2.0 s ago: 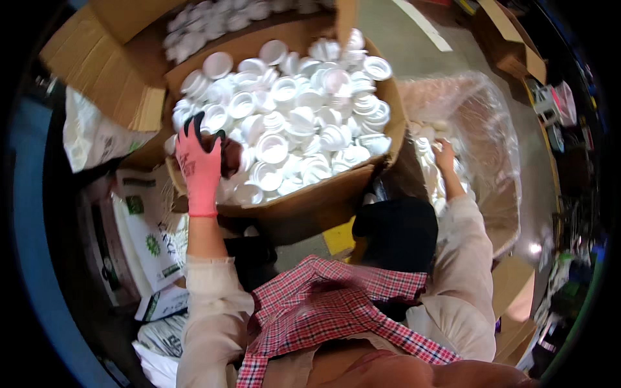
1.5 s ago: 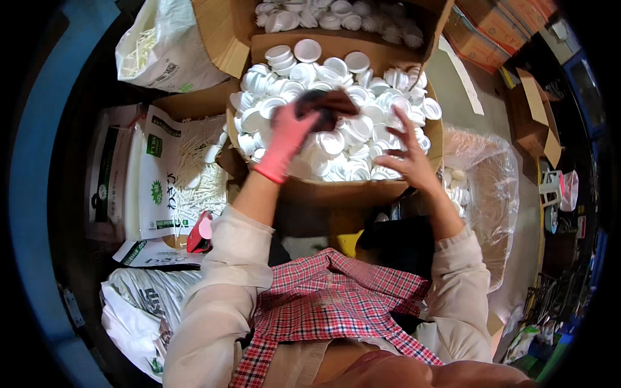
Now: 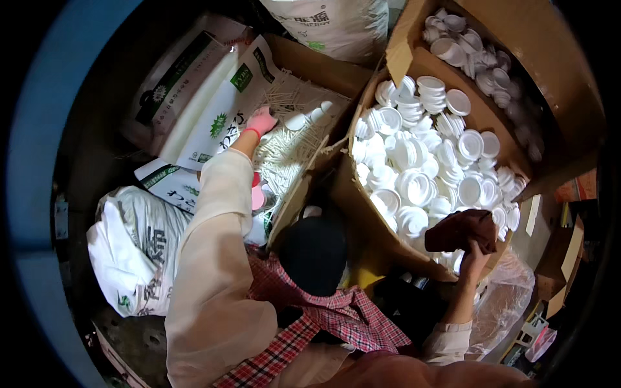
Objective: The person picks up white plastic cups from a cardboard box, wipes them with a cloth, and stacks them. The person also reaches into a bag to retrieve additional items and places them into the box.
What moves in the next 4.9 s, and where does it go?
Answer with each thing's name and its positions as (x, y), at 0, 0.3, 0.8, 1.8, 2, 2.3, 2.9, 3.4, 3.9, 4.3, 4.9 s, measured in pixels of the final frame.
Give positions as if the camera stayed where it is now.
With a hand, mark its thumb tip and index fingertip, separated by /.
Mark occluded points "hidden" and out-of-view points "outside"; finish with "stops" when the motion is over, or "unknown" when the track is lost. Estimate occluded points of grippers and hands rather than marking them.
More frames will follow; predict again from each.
brown cloth: (461, 231) (448, 229) (449, 232) (452, 235) (450, 232) (449, 234) (475, 214) (474, 241) (475, 240) (473, 244) (454, 225)
shallow off-white plastic cup: (326, 106) (326, 106) (326, 106) (326, 106) (327, 105) (313, 88) (472, 197) (481, 226) (481, 228) (435, 174) hidden
shallow off-white plastic cup: hidden hidden hidden (423, 196) (423, 196) (423, 196) (423, 196) (423, 196) (423, 196) (423, 196) (443, 200)
left hand: (276, 118)/(269, 110) (273, 146)/(269, 125) (304, 135)/(299, 114) (334, 130)/(342, 107) (335, 124)/(339, 109) (316, 96)/(313, 86) (460, 200)/(468, 190) (465, 224)/(471, 216) (469, 235)/(482, 210) (433, 184)/(422, 162) (456, 186)/(466, 190)
right hand: (466, 243)/(480, 226) (439, 236)/(456, 223) (444, 236)/(459, 224) (436, 238)/(453, 226) (434, 235)/(449, 223) (439, 236)/(454, 228) (474, 222)/(490, 211) (453, 247)/(465, 238) (470, 243)/(481, 234) (486, 241)/(490, 236) (453, 237)/(459, 229)

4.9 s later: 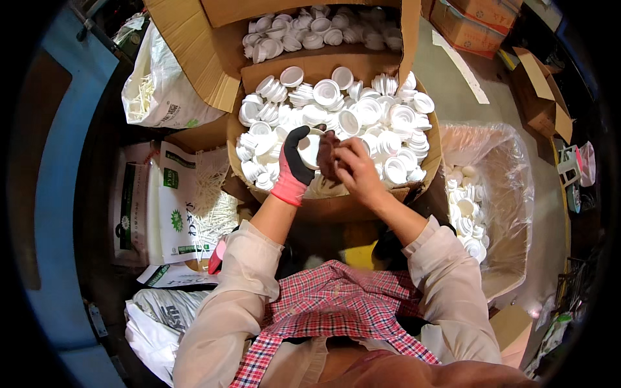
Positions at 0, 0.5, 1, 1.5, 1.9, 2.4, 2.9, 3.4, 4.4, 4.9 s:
brown cloth: (330, 157) (346, 154) (364, 156) (338, 160) (334, 155) (340, 167) (352, 173) (322, 157) (352, 164) (329, 153)
shallow off-white plastic cup: hidden hidden hidden hidden hidden hidden hidden hidden (310, 149) (329, 140)
shallow off-white plastic cup: hidden hidden (322, 155) (333, 141) (317, 142) (334, 142) hidden hidden hidden hidden
left hand: (310, 131)/(321, 127) (306, 127)/(305, 126) (320, 165)/(330, 153) (334, 145)/(336, 131) (293, 120)/(330, 129) (318, 135)/(334, 129) (280, 145)/(263, 136) (308, 127)/(326, 129) (309, 157)/(298, 137) (337, 159)/(343, 146)
right hand: (341, 165)/(336, 155) (356, 141)/(355, 131) (372, 152)/(368, 140) (340, 171)/(339, 158) (331, 177)/(320, 164) (346, 164)/(347, 150) (360, 163)/(357, 151) (327, 173)/(323, 160) (360, 156)/(359, 146) (336, 157)/(333, 136)

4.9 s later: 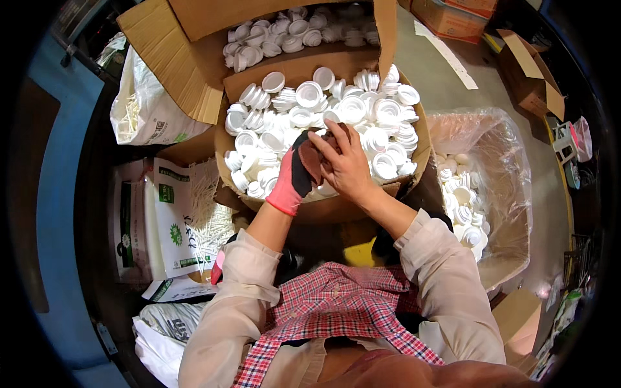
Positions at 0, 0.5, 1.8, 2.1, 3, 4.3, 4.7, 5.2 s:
brown cloth: (313, 155) (313, 149) (400, 138) stops
shallow off-white plastic cup: (314, 142) hidden (300, 147) (296, 143) (317, 141) (332, 147) (425, 129) hidden
white ribbed plastic insert: hidden hidden (359, 127) (354, 126) (329, 145) (336, 146) (426, 128) hidden
left hand: (324, 160)/(329, 147) (331, 162)/(335, 144) (264, 126)/(308, 123) (310, 147)/(308, 126) (330, 159)/(316, 125) (323, 154)/(318, 140) (290, 134)/(296, 125) (289, 142)/(290, 135)
right hand: (322, 159)/(316, 138) (330, 152)/(325, 134) (380, 131)/(361, 106) (363, 143)/(357, 106) (333, 169)/(332, 126) (340, 163)/(347, 127) (429, 140)/(436, 121) (461, 173)/(470, 172)

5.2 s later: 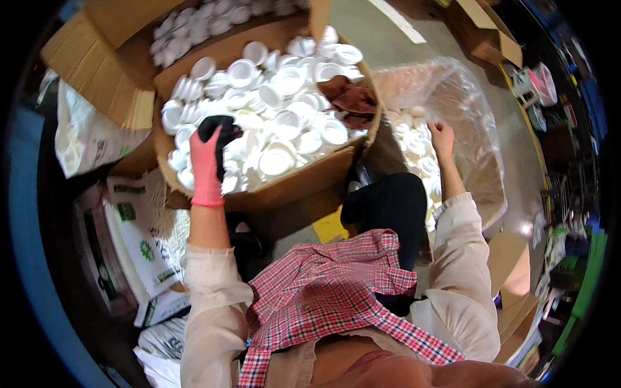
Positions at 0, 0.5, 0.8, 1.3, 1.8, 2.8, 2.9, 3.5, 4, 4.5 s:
shallow off-white plastic cup: hidden (245, 128) (234, 127) (234, 130) (245, 127) (240, 122) (241, 121) (268, 120) (459, 141) hidden
white ribbed plastic insert: hidden hidden hidden (272, 121) (275, 109) (251, 127) (252, 126) (270, 118) (459, 140) hidden
left hand: (231, 125)/(231, 117) (253, 138)/(240, 121) (231, 134)/(232, 116) (206, 121)/(238, 103) (219, 116)/(251, 101) (220, 128)/(239, 96) (220, 127)/(239, 95) (255, 134)/(254, 118) (255, 113)/(261, 106) (257, 114)/(263, 108)
right hand: (425, 127)/(434, 124) (300, 127)/(306, 124) (292, 98)/(304, 90) (285, 125)/(292, 112) (285, 135)/(275, 87) (260, 151)/(253, 106) (261, 151)/(255, 107) (271, 139)/(276, 100) (453, 145)/(460, 138) (433, 201)/(443, 195)

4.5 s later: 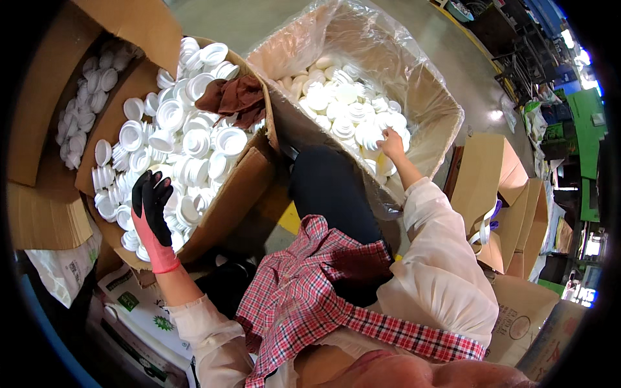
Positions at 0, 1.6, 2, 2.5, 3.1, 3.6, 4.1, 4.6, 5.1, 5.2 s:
shallow off-white plastic cup: hidden (131, 216) (134, 215) (136, 198) (123, 220) (130, 213) (134, 213) (138, 208) (152, 196) (154, 193)
white ribbed plastic insert: hidden (142, 180) (159, 181) (168, 220) (141, 179) (142, 194) (135, 215) (139, 209) (153, 192) (155, 190)
left hand: (146, 184)/(152, 171) (133, 225)/(127, 195) (113, 226)/(130, 198) (124, 214)/(126, 184) (150, 216)/(110, 205) (133, 220)/(121, 194) (153, 215)/(121, 199) (147, 217)/(132, 190) (159, 207)/(148, 189) (159, 206)/(148, 189)
right hand: (377, 144)/(385, 132) (153, 181)/(157, 169) (182, 196)/(144, 186) (193, 214)/(153, 220) (160, 202)/(133, 154) (158, 213)/(136, 179) (159, 227)/(120, 203) (162, 228)/(123, 203) (163, 211)/(146, 174) (165, 208)/(148, 172)

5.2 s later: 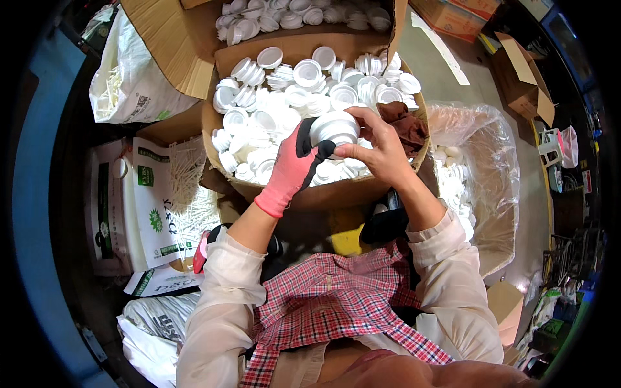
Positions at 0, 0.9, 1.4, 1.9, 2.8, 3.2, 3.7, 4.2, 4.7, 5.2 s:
shallow off-white plastic cup: (332, 133) (337, 124) (346, 137) (473, 198) hidden hidden hidden hidden hidden hidden
shallow off-white plastic cup: hidden hidden hidden hidden hidden (239, 119) (241, 109) (298, 124) (297, 121) (301, 129)
white ribbed plastic insert: (336, 132) (340, 127) (349, 137) (473, 198) hidden hidden hidden hidden hidden hidden
white ribbed plastic insert: hidden hidden hidden hidden hidden hidden (303, 135) (337, 112) (330, 121) (318, 130)
left hand: (326, 144)/(322, 124) (314, 117)/(334, 114) (333, 125)/(341, 126) (308, 123)/(316, 116) (193, 104)/(200, 95) (230, 131)/(219, 121) (215, 108)/(244, 88) (316, 148)/(299, 108) (316, 147)/(303, 114) (323, 153)/(306, 107)
right hand: (337, 152)/(344, 115) (364, 111)/(350, 111) (358, 154)/(356, 117) (465, 188)/(470, 189) (276, 140)/(263, 129) (252, 104)/(252, 102) (305, 145)/(305, 114) (352, 98)/(328, 101) (336, 144)/(334, 107) (329, 153)/(325, 108)

